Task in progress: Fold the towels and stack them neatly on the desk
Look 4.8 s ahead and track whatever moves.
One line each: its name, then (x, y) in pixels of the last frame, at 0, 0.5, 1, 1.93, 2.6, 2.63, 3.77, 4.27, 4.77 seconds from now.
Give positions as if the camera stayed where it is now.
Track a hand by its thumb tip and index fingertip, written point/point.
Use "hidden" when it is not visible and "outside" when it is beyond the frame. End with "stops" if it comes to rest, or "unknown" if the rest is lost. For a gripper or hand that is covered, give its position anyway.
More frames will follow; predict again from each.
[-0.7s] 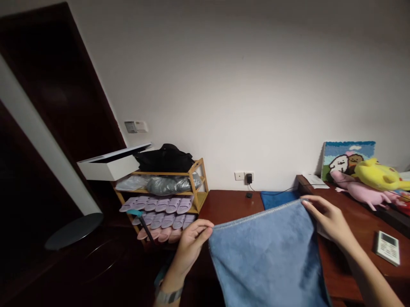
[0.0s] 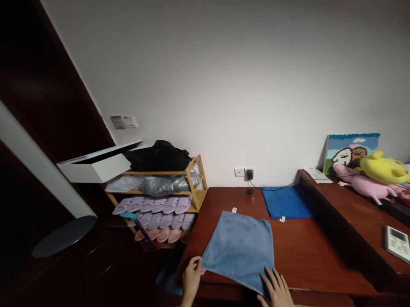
left hand: (202, 257)/(202, 261) (215, 278)/(215, 276) (251, 275)/(254, 275) (276, 252)/(273, 254) (285, 247)/(282, 247) (285, 247)/(283, 247) unknown
right hand: (260, 292)/(259, 274) (285, 289)/(278, 277) (276, 229)/(273, 230) (254, 258)/(256, 256) (262, 262)/(264, 265) (262, 262)/(265, 265) (265, 219)/(264, 218) (262, 209)/(260, 210) (261, 229)/(261, 221)

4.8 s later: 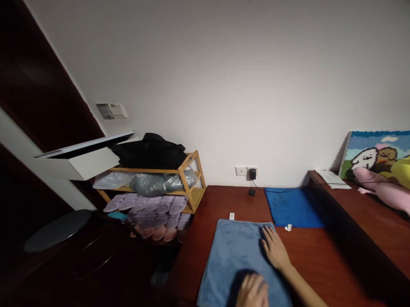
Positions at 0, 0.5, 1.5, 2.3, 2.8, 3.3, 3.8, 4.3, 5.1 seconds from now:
left hand: (265, 296)/(271, 286) (240, 274)/(241, 259) (252, 234)/(254, 222) (224, 238)/(223, 227) (227, 230)/(227, 220) (227, 229)/(226, 219) (241, 232)/(240, 222) unknown
right hand: (264, 241)/(263, 230) (263, 237)/(266, 226) (262, 234)/(264, 222) (264, 246)/(269, 234) (264, 244)/(267, 234) (261, 230)/(264, 221) (262, 231)/(264, 221) (263, 238)/(266, 226) (266, 251)/(269, 238)

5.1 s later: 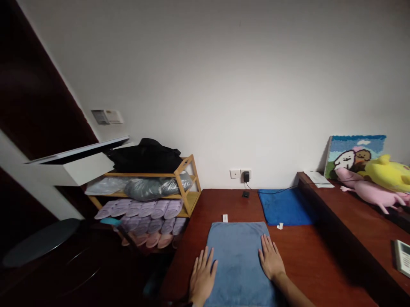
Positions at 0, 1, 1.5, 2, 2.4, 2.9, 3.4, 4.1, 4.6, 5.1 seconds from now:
small gray-blue square towel: (240, 260) (240, 260) (240, 260) (240, 260) (240, 260) (214, 279) outside (329, 235) (310, 260) (309, 262)
bright blue square towel: (285, 206) (285, 206) (282, 204) (287, 223) (299, 260) (321, 292) (321, 292) (321, 292) (321, 292) hidden
left hand: (217, 261)/(214, 247) (200, 276)/(202, 260) unknown
right hand: (259, 248)/(262, 235) (248, 280)/(247, 262) (270, 220)/(270, 213) (270, 248)/(271, 236) (270, 290)/(270, 272) outside/(242, 299) outside (376, 207)/(364, 199) (351, 286)/(343, 279) (352, 290)/(343, 281)

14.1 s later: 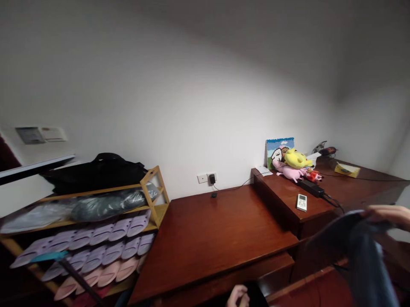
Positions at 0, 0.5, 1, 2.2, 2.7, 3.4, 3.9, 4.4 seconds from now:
long gray-blue towel: hidden (256, 252) (246, 268) (239, 271) (242, 273) (221, 241) stops

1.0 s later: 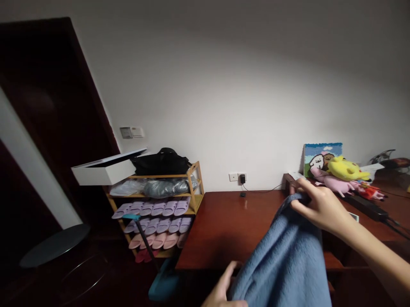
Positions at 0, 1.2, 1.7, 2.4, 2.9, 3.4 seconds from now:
long gray-blue towel: (288, 264) (277, 266) (279, 269) (253, 236) (248, 237) (248, 237)
left hand: outside/(241, 266) (169, 273)/(169, 272) (156, 277)/(144, 283) (193, 215)/(195, 212) (210, 235)/(210, 226) (212, 225)/(211, 217)

